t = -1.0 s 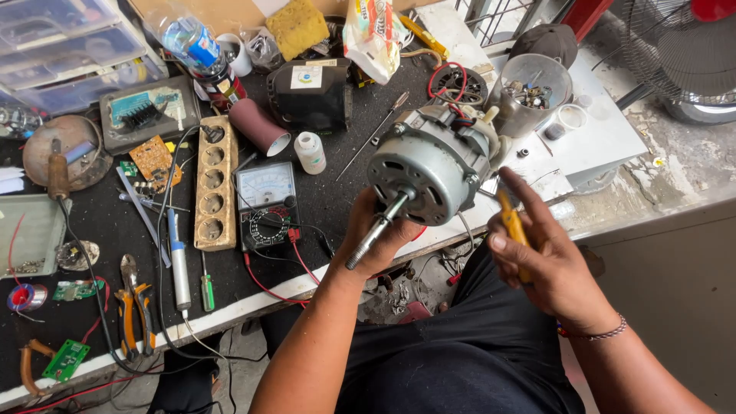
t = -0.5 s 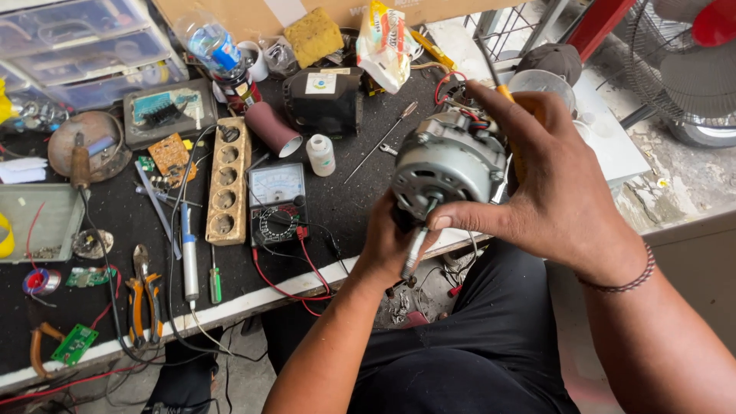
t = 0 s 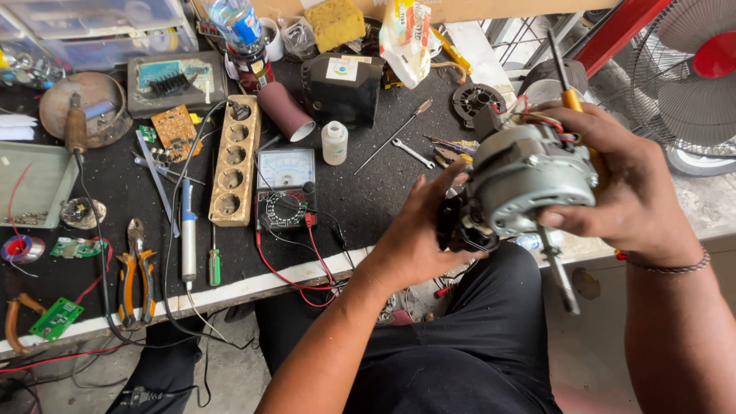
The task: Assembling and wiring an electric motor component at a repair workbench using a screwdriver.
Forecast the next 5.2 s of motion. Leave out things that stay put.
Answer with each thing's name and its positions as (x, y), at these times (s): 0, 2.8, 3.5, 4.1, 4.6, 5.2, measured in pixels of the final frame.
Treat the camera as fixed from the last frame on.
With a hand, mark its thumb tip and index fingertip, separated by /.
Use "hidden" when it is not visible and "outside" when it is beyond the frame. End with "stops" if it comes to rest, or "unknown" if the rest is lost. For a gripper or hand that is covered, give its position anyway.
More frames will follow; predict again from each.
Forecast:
silver fan motor with black mount: (527, 178) (602, 287) (488, 235) (472, 228) stops
yellow-handled screwdriver: (572, 101) (679, 235) (538, 225) (521, 223) stops
left hand: (484, 258)/(459, 163) (479, 283)/(487, 248) (427, 254)/(428, 219) (416, 247)/(417, 213) (416, 244)/(429, 207) (426, 226)/(432, 222)
right hand: (541, 219)/(538, 118) (671, 331)/(670, 256) (529, 261)/(523, 204) (505, 252)/(503, 202) stops

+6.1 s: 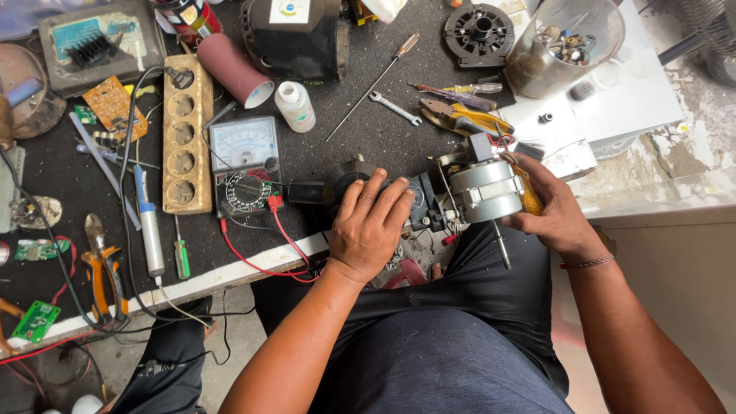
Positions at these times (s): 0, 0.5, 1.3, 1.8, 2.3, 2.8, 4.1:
silver fan motor with black mount: (466, 192) (474, 196) (529, 167) (435, 105) (427, 105) (434, 111) (385, 127)
yellow-handled screwdriver: (523, 182) (537, 193) (653, 158) (551, 57) (535, 53) (522, 48) (481, 197)
left hand: (406, 202)/(411, 193) (408, 200)/(412, 189) (434, 202)/(424, 176) (411, 188)/(379, 157) (422, 189)/(402, 159) (410, 197)/(395, 163) (409, 191)/(399, 176)
right hand: (501, 217)/(505, 148) (511, 222)/(517, 151) (594, 217)/(605, 112) (452, 141)/(467, 13) (445, 145)/(455, 13) (453, 147)/(463, 23) (477, 213)/(478, 181)

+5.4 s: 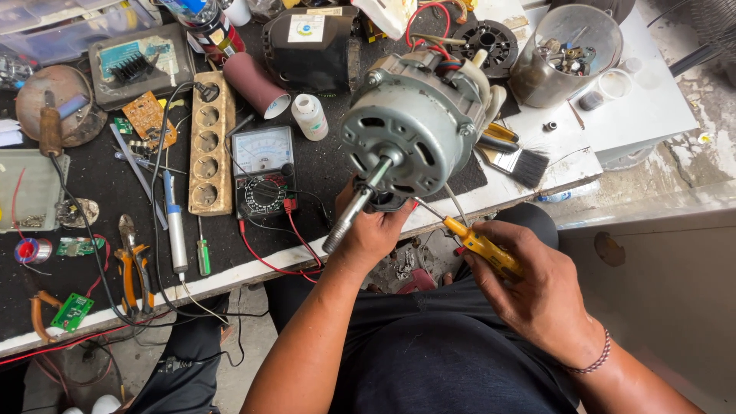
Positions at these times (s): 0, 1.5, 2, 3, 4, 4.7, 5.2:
silver fan motor with black mount: (412, 129) (416, 121) (410, 125) (436, 123) (343, 118) (412, 184) (267, 128)
yellow-handled screwdriver: (477, 243) (465, 219) (477, 172) (492, 216) stops
grey power cord with plug: (455, 205) (455, 205) (455, 205) hidden (483, 265) (580, 344) (517, 247)
left hand: (410, 194)/(398, 175) (413, 187)/(403, 168) (418, 194)/(402, 178) (419, 198)/(403, 166) (387, 212)/(378, 185) (446, 300)/(442, 259) (381, 270)/(376, 240)
right hand: (474, 262)/(481, 228) (479, 235)/(458, 215) (477, 185)/(475, 159) (382, 228)/(390, 187) (498, 292)/(483, 259) (457, 273)/(452, 241) (453, 283)/(440, 280)

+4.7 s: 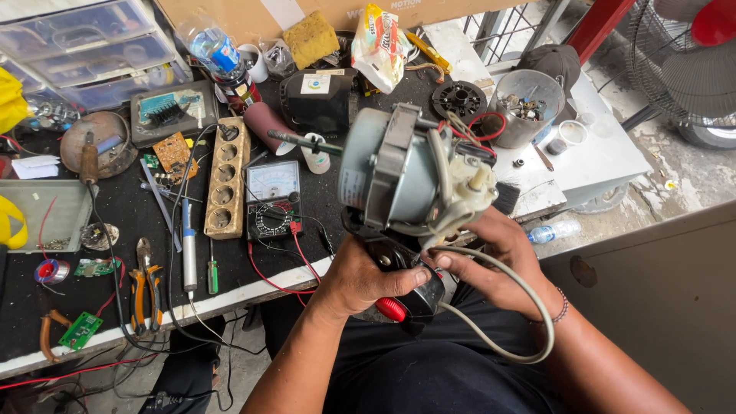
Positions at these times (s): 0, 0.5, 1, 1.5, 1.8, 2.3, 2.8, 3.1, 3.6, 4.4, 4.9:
silver fan motor with black mount: (403, 184) (297, 137) (354, 173) (369, 172) (292, 145) (435, 199) (372, 113) (418, 120) (428, 128) (464, 82) (446, 109)
grey power cord with plug: (541, 310) (495, 256) (545, 288) (525, 277) (490, 244) (566, 313) (474, 195) (313, 143) (313, 143) (309, 163) (341, 163)
left hand: (432, 275)/(427, 243) (379, 247)/(375, 227) (410, 286)/(407, 259) (396, 279)/(388, 251) (368, 255)/(363, 231) (439, 298)/(443, 255) (398, 196)/(384, 182) (408, 191)/(374, 161) (398, 195)/(369, 158) (340, 198)/(355, 177) (351, 202)/(364, 180)
right hand: (440, 259)/(436, 233) (442, 288)/(431, 288) (429, 246)/(425, 241) (464, 263)/(462, 263) (473, 277)/(460, 257) (444, 264)/(428, 239) (489, 214)/(487, 186) (406, 226)/(408, 187) (368, 204)/(382, 175) (392, 169)/(415, 129) (388, 175)/(406, 150)

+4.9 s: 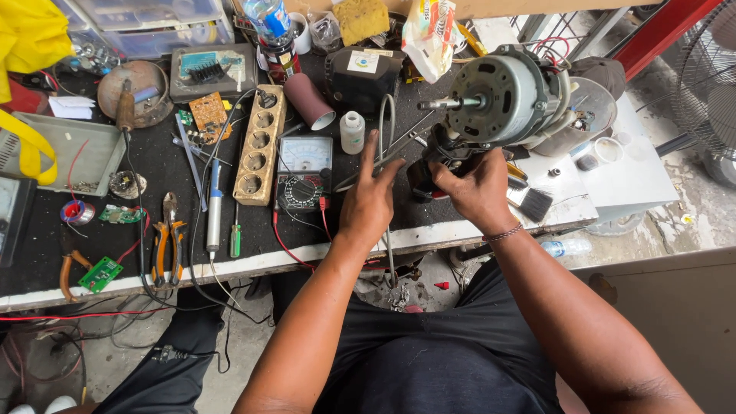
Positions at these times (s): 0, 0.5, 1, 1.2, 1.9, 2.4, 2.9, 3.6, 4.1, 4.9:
grey power cord with plug: (385, 144) (388, 188) (393, 224) (391, 214) (371, 207) (335, 232) (229, 158) (246, 98) (297, 135) (327, 251)
left hand: (388, 184)/(405, 164) (402, 255)/(410, 239) (385, 298)/(379, 273) (396, 293)/(395, 282) (366, 297)/(375, 267) (356, 357)/(357, 346) (259, 267)/(258, 257) (242, 177)/(237, 171) (249, 178)/(246, 170) (264, 166)/(281, 149)
right hand: (430, 162)/(452, 139) (434, 164)/(448, 144) (433, 162)/(444, 145) (434, 163)/(445, 146) (433, 162)/(437, 160) (430, 160)/(441, 145) (429, 160)/(443, 138) (423, 161)/(438, 144) stops

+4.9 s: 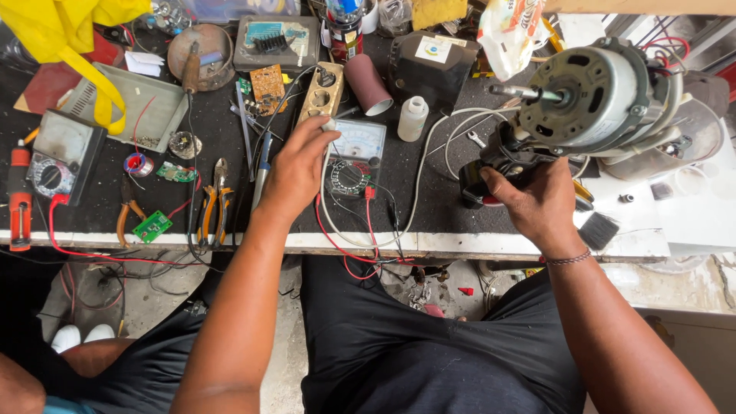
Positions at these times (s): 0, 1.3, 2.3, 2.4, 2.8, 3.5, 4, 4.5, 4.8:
silver fan motor with black mount: (592, 103) (518, 103) (489, 86) (491, 89) (526, 120) (523, 127) (531, 110) (527, 115) (536, 102)
small white plastic bottle: (412, 118) (589, 296) (650, 233) (654, 229) (665, 217) stops
grey power cord with plug: (368, 244) (373, 228) (373, 228) (373, 228) (373, 228) (373, 228) (373, 228) (361, 240) (400, 143)
left hand: (320, 148)/(340, 133) (604, 318)/(645, 258) (683, 198)/(683, 193) (695, 197)/(699, 189) outside (337, 235)/(338, 229) (335, 162)/(325, 144) (326, 143)/(322, 152) (457, 165)/(434, 132)
right hand: (486, 169)/(506, 151) (486, 172)/(505, 159) (522, 168)/(542, 138) (522, 169)/(543, 140) (486, 179)/(507, 168) (460, 182)/(475, 170) (464, 181)/(482, 160) (465, 180)/(487, 157) (469, 178)/(496, 155)

